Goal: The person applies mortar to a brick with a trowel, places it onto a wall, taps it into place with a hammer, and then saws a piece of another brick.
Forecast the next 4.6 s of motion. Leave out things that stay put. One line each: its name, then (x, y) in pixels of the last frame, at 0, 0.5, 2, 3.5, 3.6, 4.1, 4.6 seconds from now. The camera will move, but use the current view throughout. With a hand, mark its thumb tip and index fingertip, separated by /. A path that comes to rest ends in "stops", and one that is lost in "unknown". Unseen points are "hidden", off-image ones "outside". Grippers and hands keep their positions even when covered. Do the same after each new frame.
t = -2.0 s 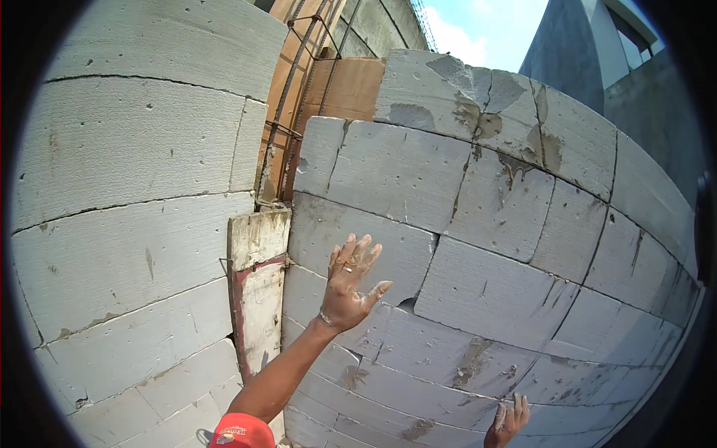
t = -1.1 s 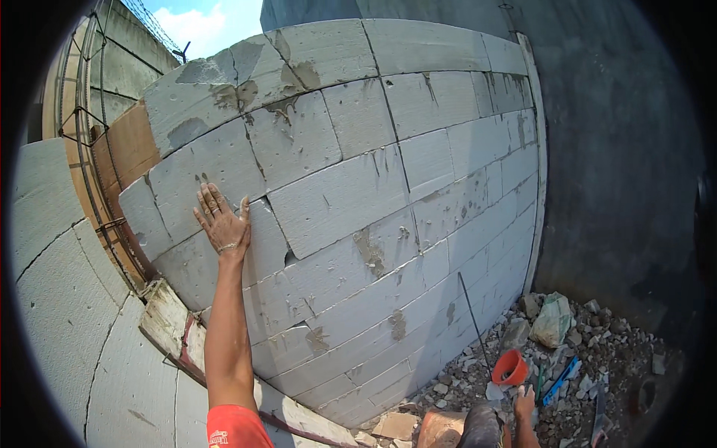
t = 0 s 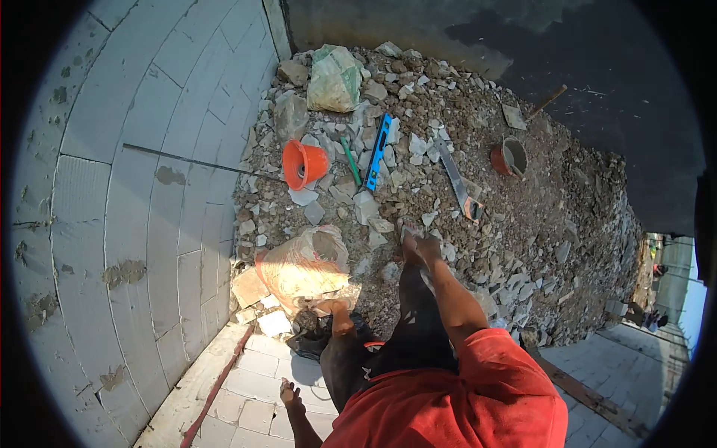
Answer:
left hand: (284, 378)/(286, 379) (334, 358)/(333, 365) unknown
right hand: (411, 237)/(423, 237) (409, 187)/(411, 172) unknown

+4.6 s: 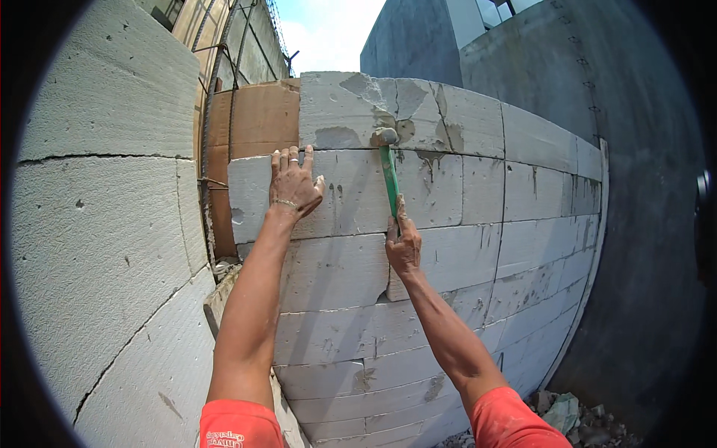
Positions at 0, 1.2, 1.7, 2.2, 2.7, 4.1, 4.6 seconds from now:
green-handled hammer: (390, 175) (276, 123) (442, 377) outside outside stops
right hand: (392, 222)/(403, 198) (288, 101)/(289, 102) unknown

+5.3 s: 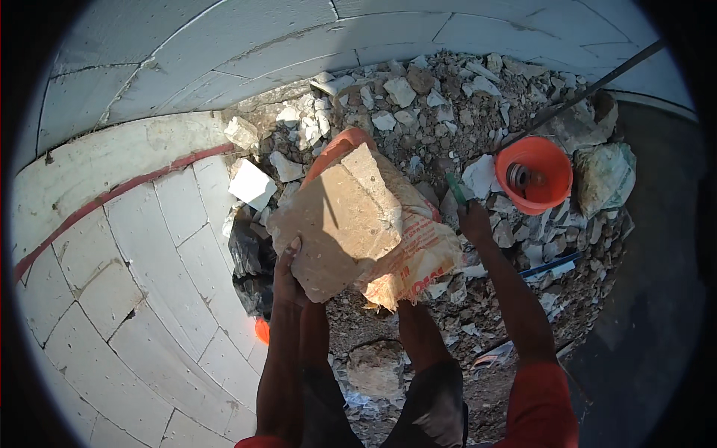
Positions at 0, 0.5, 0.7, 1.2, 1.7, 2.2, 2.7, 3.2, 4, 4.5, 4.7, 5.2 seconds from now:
green-handled hammer: (457, 192) (400, 203) (416, 204) (398, 180) (452, 188) (457, 162) (457, 162) (457, 162) (457, 162) (457, 162) (457, 162) hidden
tan-faced concrete block piece: (336, 222) (335, 226) (331, 223) (331, 216) (342, 214) (318, 282) outside hidden hidden (180, 434) (310, 444) outside
left hand: (295, 243)/(309, 233) (307, 247)/(303, 230) (306, 241)/(300, 223) (301, 236)/(301, 219) (304, 231)/(308, 217) (277, 305)/(298, 275) (183, 419)/(193, 369) unknown
right hand: (457, 208)/(468, 203) (417, 239)/(428, 219) (415, 238)/(432, 230) (395, 209)/(421, 213) (451, 209)/(462, 212) (359, 290)/(386, 248) unknown

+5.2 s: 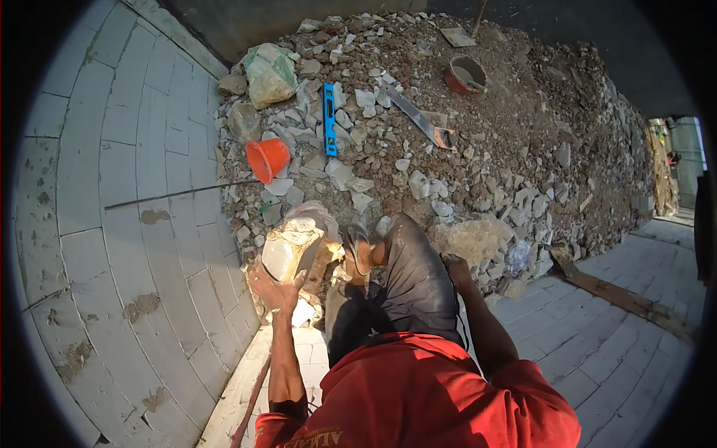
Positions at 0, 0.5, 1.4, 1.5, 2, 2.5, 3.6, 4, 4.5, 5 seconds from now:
tan-faced concrete block piece: (291, 253) (339, 217) (370, 126) (377, 124) (415, 112) (422, 112) (423, 116) (431, 111) (419, 113) (425, 118)
orange-handled hand saw: (419, 118) (419, 118) (427, 109) (447, 105) (468, 128) (461, 131) (471, 133) (480, 139) (503, 175) (452, 121)
left hand: (303, 274)/(257, 257) (347, 234)/(307, 205) (364, 135)/(354, 108) (376, 130)/(364, 103) (414, 119)/(408, 91) (424, 118)/(424, 91) (407, 123)/(396, 117) (419, 120)/(414, 92) (420, 118)/(423, 90) (427, 123)/(421, 94)
right hand: (443, 258)/(440, 259) (476, 263)/(474, 268) (454, 131)/(460, 125) (464, 135)/(470, 130) (466, 163)/(474, 160) (456, 168)/(464, 162) (489, 167)/(494, 160) (480, 172)/(485, 170) (483, 196)/(490, 197) (450, 158)/(460, 150)

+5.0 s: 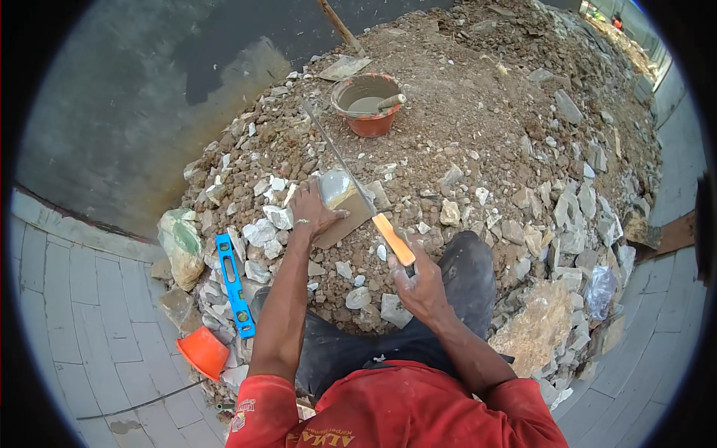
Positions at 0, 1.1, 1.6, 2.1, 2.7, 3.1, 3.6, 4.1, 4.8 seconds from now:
orange-handled hand saw: (360, 189) (380, 223) (364, 194) (359, 202) (358, 195) (345, 179) (363, 187) (350, 161) (342, 160)
right hand: (394, 264)/(408, 232) (409, 290)/(414, 252) (398, 263)/(410, 232) (383, 260)/(392, 229) (391, 268)/(394, 228) (380, 248)/(389, 211) (381, 236)/(394, 214) (375, 208)/(391, 190) (368, 195)/(379, 181)

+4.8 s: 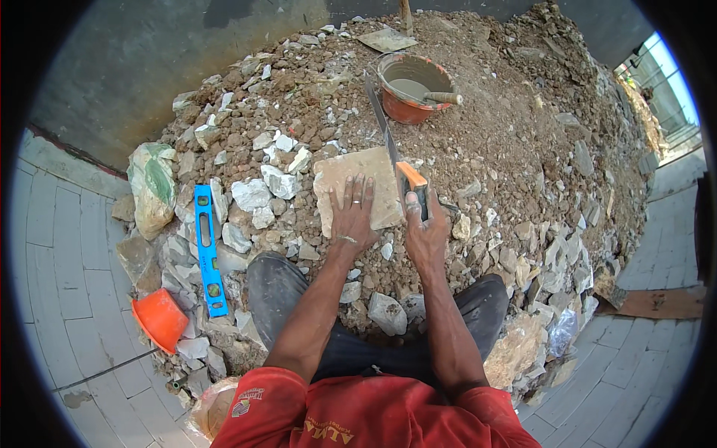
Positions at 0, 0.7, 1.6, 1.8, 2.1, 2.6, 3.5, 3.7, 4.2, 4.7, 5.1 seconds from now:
orange-handled hand saw: (391, 147) (393, 157) (414, 210) (395, 158) (392, 163) (395, 164) (392, 165) (415, 229) (413, 219) (411, 200) (420, 218)
left hand: (381, 226)/(369, 180) (388, 220)/(371, 170) (388, 218)/(363, 170) (385, 220)/(370, 174) (366, 181)/(351, 154) (375, 161)/(357, 147) (370, 146)/(352, 140) (369, 147)/(352, 143) (367, 148)/(353, 142) (366, 147)/(351, 139) (361, 151)/(344, 141)
right hand: (413, 198)/(423, 183) (409, 210)/(420, 193) (432, 285)/(441, 259) (409, 217)/(416, 198) (407, 229)/(414, 210) (408, 246)/(418, 223) (411, 255)/(418, 232) (435, 330)/(445, 303) (428, 308)/(436, 288) (417, 294)/(429, 268) (420, 308)/(429, 281)

